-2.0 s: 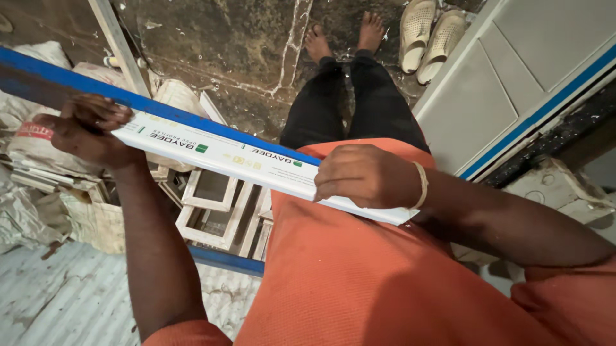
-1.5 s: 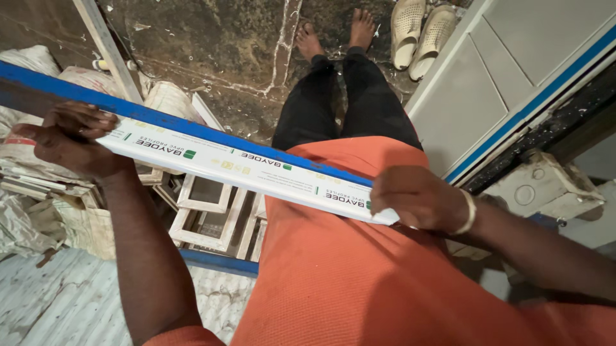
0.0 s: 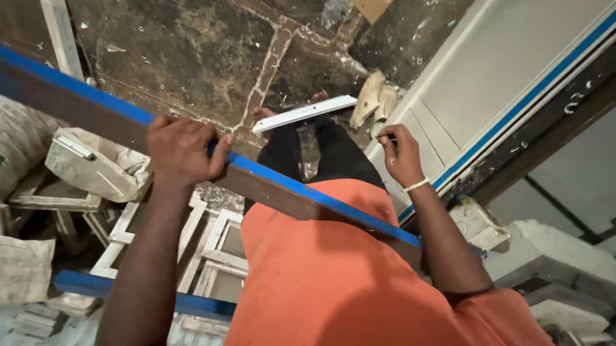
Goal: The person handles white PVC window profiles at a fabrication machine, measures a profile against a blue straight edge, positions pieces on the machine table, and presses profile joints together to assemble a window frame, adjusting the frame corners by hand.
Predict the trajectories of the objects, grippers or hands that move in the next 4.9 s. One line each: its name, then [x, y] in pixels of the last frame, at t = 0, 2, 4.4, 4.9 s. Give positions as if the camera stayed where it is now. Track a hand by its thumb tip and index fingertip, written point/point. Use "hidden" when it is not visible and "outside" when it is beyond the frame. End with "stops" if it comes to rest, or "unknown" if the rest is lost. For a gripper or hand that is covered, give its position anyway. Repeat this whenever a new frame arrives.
straight white PVC profile: [304, 113] [158, 122] [336, 163] [344, 166]
strip of beige tape: [387, 137] hidden hidden outside
left hand: [228, 134]/[208, 144] [124, 122]/[116, 122] [313, 201]/[357, 193] unknown
right hand: [381, 132]/[382, 129] [308, 89]/[307, 84] outside outside

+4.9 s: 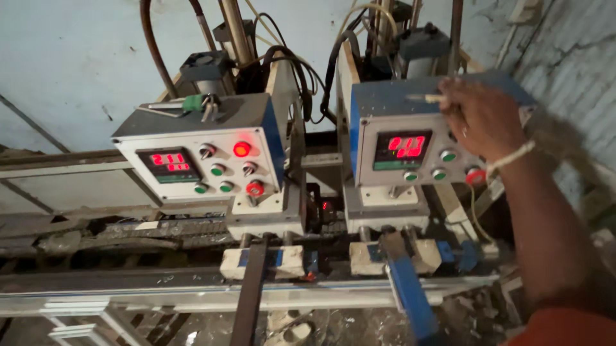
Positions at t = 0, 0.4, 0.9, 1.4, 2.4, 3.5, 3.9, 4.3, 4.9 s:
straight white PVC profile: outside outside outside outside outside [224, 289] [520, 139] [491, 100] [453, 115]
strip of beige tape: [429, 98] [441, 101] [441, 101] [441, 101] [441, 101] [441, 101] [441, 101] hidden hidden
right hand: [449, 105]/[441, 86] [421, 228]/[428, 210] [373, 282]/[375, 278] [366, 282]/[377, 283] [368, 281]/[377, 282] [361, 288]/[366, 258] [497, 264]/[521, 247] [591, 194]/outside unknown

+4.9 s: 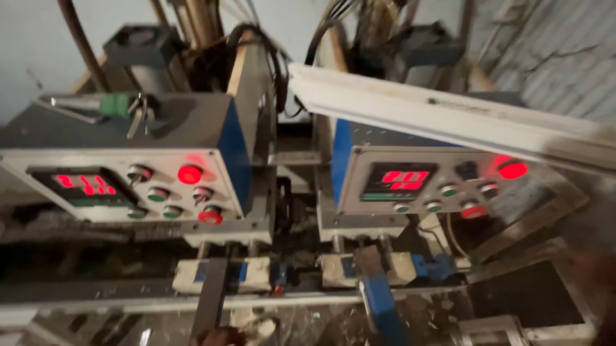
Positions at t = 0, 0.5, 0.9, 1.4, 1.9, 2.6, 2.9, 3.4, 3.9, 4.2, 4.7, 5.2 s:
three-sided white PVC frame: hidden hidden hidden hidden hidden [317, 276] [320, 284] [421, 306] [560, 322] [440, 282] [548, 328] [562, 335]
strip of beige tape: hidden hidden hidden hidden hidden outside outside [260, 286] [301, 268] [294, 269] [275, 271] [287, 262]
left hand: [245, 332]/[244, 328] [180, 316]/[173, 320] [183, 303]/[177, 309] [184, 303]/[177, 309] [187, 313]/[183, 320] outside outside [284, 299]/[270, 294] [325, 270]/[317, 256] [297, 268]/[322, 270] [313, 306]/[291, 281] [320, 303]/[308, 270]

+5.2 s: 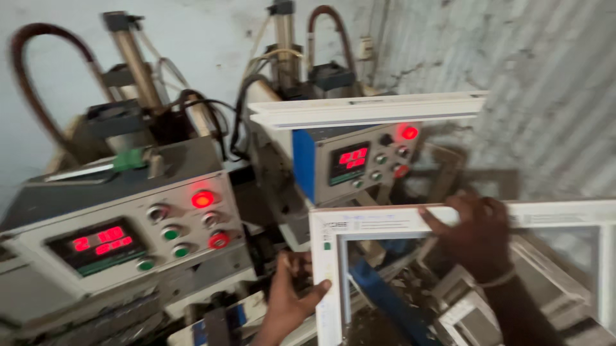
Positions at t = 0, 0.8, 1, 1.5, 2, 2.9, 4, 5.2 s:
three-sided white PVC frame: [467, 217] [428, 222] [463, 208] [471, 252] [356, 242] [295, 306] [296, 288] [301, 289]
strip of beige tape: [287, 261] [301, 288] [305, 295] [312, 308] [278, 320] outside [347, 296] [360, 278]
left hand: [324, 282]/[304, 262] [311, 248]/[300, 239] [303, 260]/[295, 253] [333, 321]/[313, 305] [304, 326]/[279, 323] outside [350, 301]/[346, 296] [352, 288]/[347, 258]
right hand: [435, 224]/[418, 208] [396, 229]/[380, 216] [454, 221]/[443, 194] [535, 241]/[509, 233] [375, 226]/[367, 226] [305, 298]/[305, 308] [364, 295]/[363, 284] [368, 279]/[369, 273]

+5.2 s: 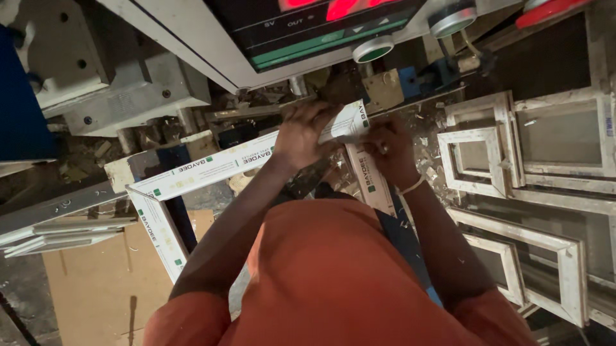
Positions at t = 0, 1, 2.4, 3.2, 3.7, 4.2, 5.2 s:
left hand: [335, 148]/[339, 105] [338, 144]/[340, 107] [339, 144]/[340, 115] [341, 140]/[340, 108] [343, 136]/[340, 109] [347, 128]/[341, 110] [347, 137]/[338, 105]
right hand: [362, 143]/[366, 137] [369, 150]/[371, 141] [370, 153]/[366, 141] [371, 151]/[370, 142] [372, 151]/[369, 143] [375, 145]/[374, 135] [374, 135]/[377, 136]

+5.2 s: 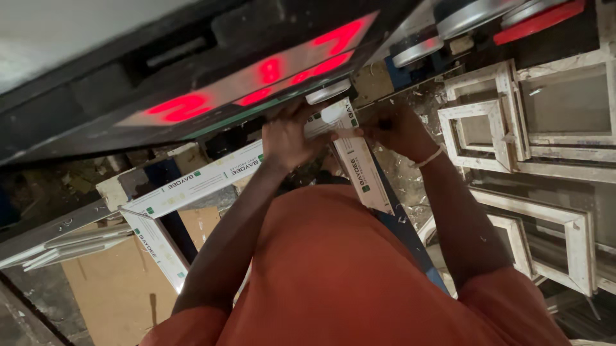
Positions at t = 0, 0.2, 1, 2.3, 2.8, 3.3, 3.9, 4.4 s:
left hand: [334, 138]/[322, 105] [335, 137]/[320, 107] [330, 129]/[311, 111] [326, 126]/[311, 117] [329, 131]/[322, 104] [327, 126]/[321, 103] [337, 134]/[323, 96] [337, 130]/[320, 105]
right hand: [362, 132]/[366, 132] [364, 130]/[369, 134] [363, 128]/[368, 131] [365, 125]/[371, 141] [370, 126]/[368, 135] [367, 123]/[368, 138] [371, 122]/[366, 131] [372, 118]/[366, 130]

